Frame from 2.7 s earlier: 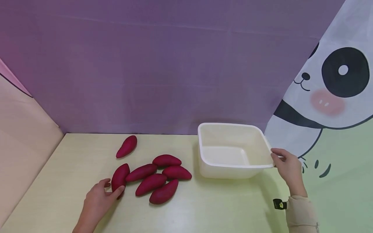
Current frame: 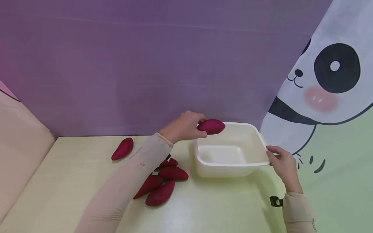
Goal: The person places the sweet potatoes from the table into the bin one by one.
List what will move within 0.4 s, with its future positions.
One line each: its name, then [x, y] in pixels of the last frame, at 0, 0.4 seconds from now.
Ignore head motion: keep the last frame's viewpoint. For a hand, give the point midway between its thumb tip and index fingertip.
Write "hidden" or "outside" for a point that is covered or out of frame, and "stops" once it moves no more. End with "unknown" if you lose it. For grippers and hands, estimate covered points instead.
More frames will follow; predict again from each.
purple-red sweet potato: [210, 127] [234, 128]
left hand: [200, 129] [223, 129]

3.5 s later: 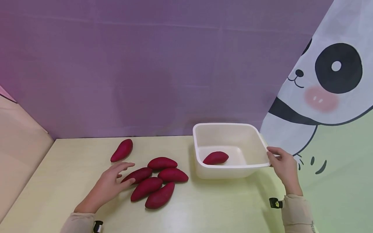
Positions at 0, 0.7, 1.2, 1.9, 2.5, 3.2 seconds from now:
purple-red sweet potato: [138, 175] [138, 175] [136, 176] [137, 173] [157, 155] [197, 132]
left hand: [132, 170] [125, 176] [125, 176] [125, 172] [142, 155] [183, 132]

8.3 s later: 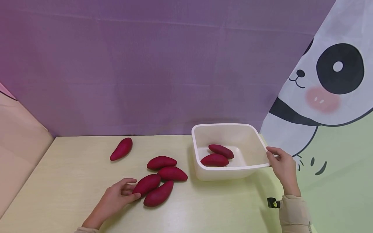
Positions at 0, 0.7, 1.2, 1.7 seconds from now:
purple-red sweet potato: [146, 184] [154, 166] [170, 145] [197, 128]
left hand: [136, 186] [143, 166] [157, 147] [185, 128]

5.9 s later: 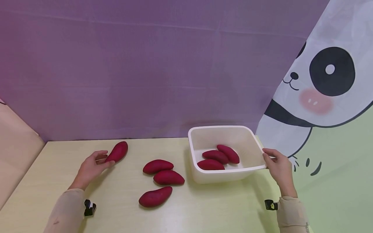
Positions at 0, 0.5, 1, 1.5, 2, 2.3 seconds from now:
purple-red sweet potato: [117, 153] [117, 153] [122, 154] [135, 147] [159, 134] [179, 127]
left hand: [109, 155] [108, 156] [113, 157] [125, 149] [147, 137] [167, 130]

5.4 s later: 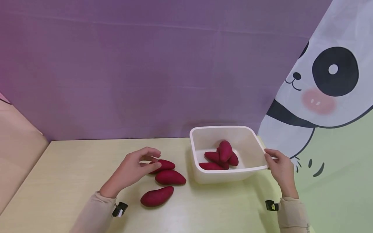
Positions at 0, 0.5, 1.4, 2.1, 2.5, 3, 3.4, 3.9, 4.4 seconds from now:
purple-red sweet potato: [157, 197] [157, 197] [157, 197] [157, 197] [157, 195] [160, 175] [172, 153] [205, 133] [230, 129]
left hand: [157, 159] [148, 180] [146, 192] [146, 193] [146, 192] [148, 172] [159, 151] [192, 131] [219, 127]

